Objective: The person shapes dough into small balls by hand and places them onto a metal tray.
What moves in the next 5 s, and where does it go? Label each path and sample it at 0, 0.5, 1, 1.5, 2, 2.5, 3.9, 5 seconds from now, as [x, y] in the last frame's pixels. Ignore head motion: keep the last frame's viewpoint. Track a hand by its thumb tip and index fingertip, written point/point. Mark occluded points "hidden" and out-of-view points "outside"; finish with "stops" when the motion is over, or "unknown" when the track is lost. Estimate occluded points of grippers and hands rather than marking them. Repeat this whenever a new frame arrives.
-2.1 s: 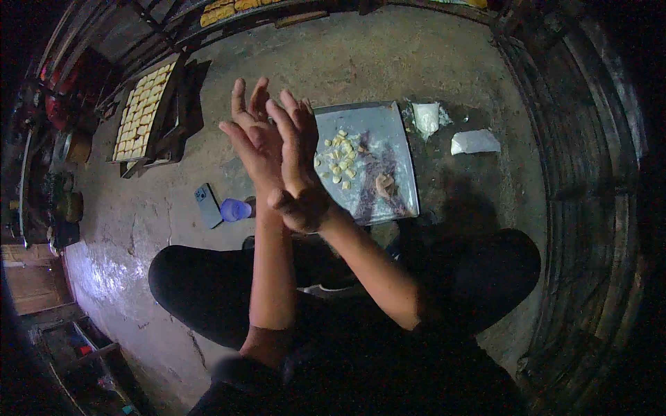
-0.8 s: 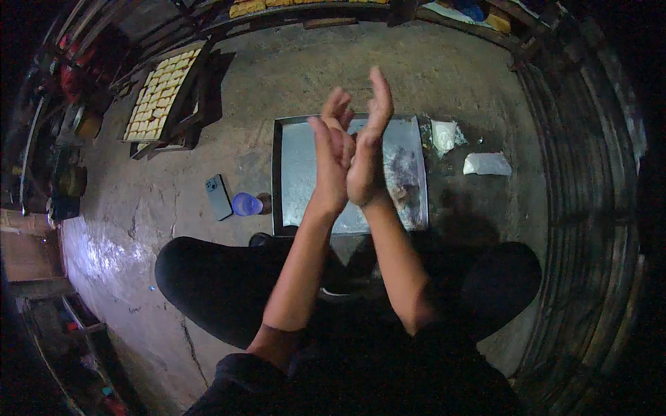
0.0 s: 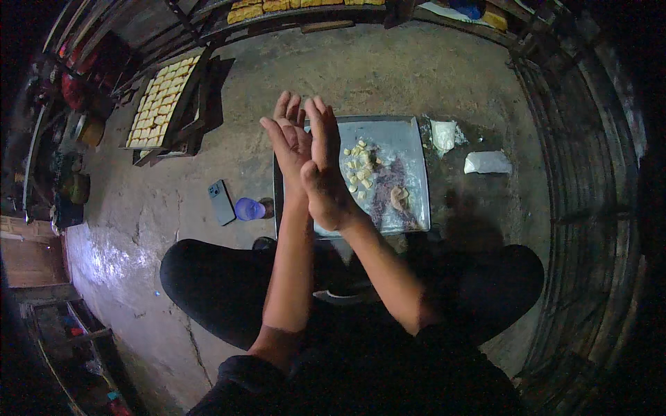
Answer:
left hand: [272, 121]/[305, 94] [276, 119]/[310, 94] [238, 129]/[273, 86] [258, 130]/[293, 92] [257, 111]/[307, 84] [293, 139]/[344, 115] [298, 136]/[352, 114] [288, 146]/[332, 121]
right hand: [303, 169]/[317, 103] [314, 168]/[323, 103] [304, 185]/[315, 102] [316, 163]/[325, 96] [253, 184]/[249, 101] [267, 226]/[239, 153] [303, 179]/[294, 97] [273, 237]/[245, 161]

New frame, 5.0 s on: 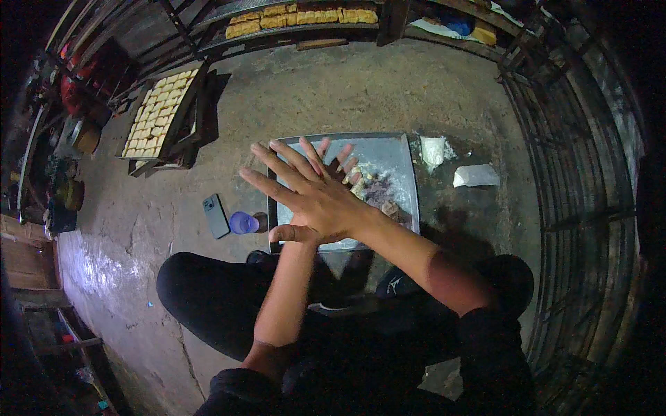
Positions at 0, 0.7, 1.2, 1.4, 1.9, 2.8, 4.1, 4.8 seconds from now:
left hand: [287, 160]/[329, 138] [286, 150]/[326, 124] [270, 150]/[319, 128] [283, 160]/[325, 131] [297, 155]/[342, 135] [294, 153]/[345, 131] [278, 160]/[317, 129] [271, 147]/[320, 123]
right hand: [273, 246]/[248, 173] [294, 182]/[295, 115] [291, 196]/[289, 132] [274, 247]/[249, 167] [273, 231]/[250, 152] [268, 229]/[252, 151] [261, 236]/[244, 165] [286, 182]/[292, 120]

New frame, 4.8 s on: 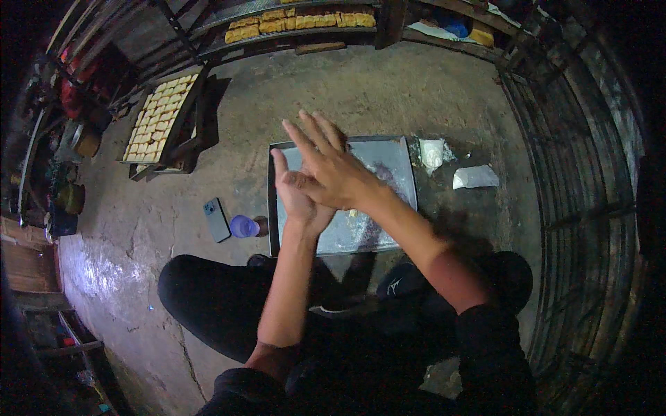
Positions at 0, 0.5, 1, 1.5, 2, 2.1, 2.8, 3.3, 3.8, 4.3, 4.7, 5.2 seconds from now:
left hand: [271, 150]/[319, 126] [270, 151]/[309, 126] [274, 159]/[312, 132] [273, 155]/[312, 133] [291, 156]/[330, 132] [286, 163]/[330, 136] [274, 155]/[317, 126] [271, 155]/[316, 129] [274, 156]/[315, 129] [271, 153]/[311, 127] [271, 149]/[312, 119] [265, 152]/[314, 124]
right hand: [286, 184]/[291, 123] [271, 219]/[267, 151] [274, 221]/[267, 155] [270, 254]/[245, 175] [264, 243]/[244, 169] [261, 221]/[246, 146] [284, 207]/[278, 140] [282, 203]/[277, 140] [287, 207]/[280, 150] [281, 215]/[270, 159] [283, 201]/[276, 142] [285, 202]/[274, 151]

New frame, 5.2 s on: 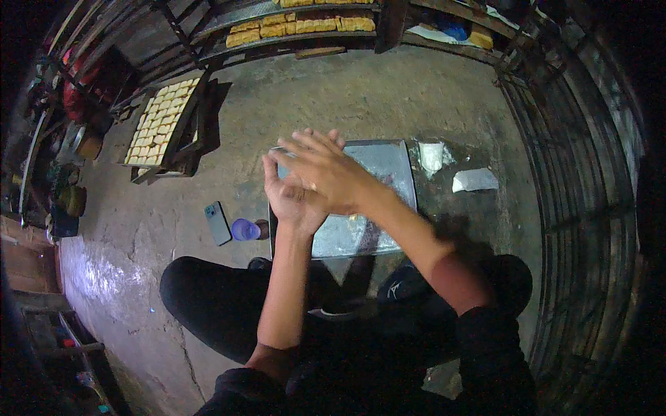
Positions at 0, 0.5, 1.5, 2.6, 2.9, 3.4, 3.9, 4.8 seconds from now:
small pale dough ball: hidden hidden hidden [327, 191] [334, 195] hidden hidden [298, 175]
left hand: [266, 156]/[314, 128] [267, 156]/[313, 129] [268, 157]/[312, 129] [289, 160]/[332, 135] [306, 164]/[338, 156] [308, 210]/[310, 215] [300, 189]/[296, 190] [304, 180]/[299, 173]
right hand: [286, 205]/[275, 155] [284, 206]/[277, 150] [282, 212]/[273, 155] [319, 131]/[311, 84] [368, 79]/[350, 60] [364, 164]/[368, 166] [356, 233]/[361, 223] [355, 233]/[361, 228]

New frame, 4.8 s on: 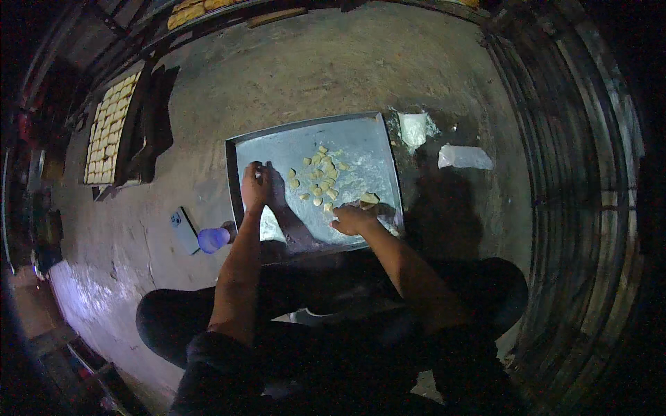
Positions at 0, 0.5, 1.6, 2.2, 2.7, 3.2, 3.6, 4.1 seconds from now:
left hand: [267, 171]/[261, 164] [290, 168]/[283, 167] [230, 131]/[271, 116] [216, 183]/[249, 136] [242, 170]/[282, 139] [238, 170]/[285, 134] [267, 174]/[307, 137] [272, 165]/[307, 139]
right hand: [331, 224]/[337, 215] [333, 214]/[339, 206] [250, 219]/[250, 124] [245, 294]/[228, 172] [265, 259]/[246, 165] [271, 231]/[261, 152] [280, 196]/[279, 112] [276, 214]/[276, 110]

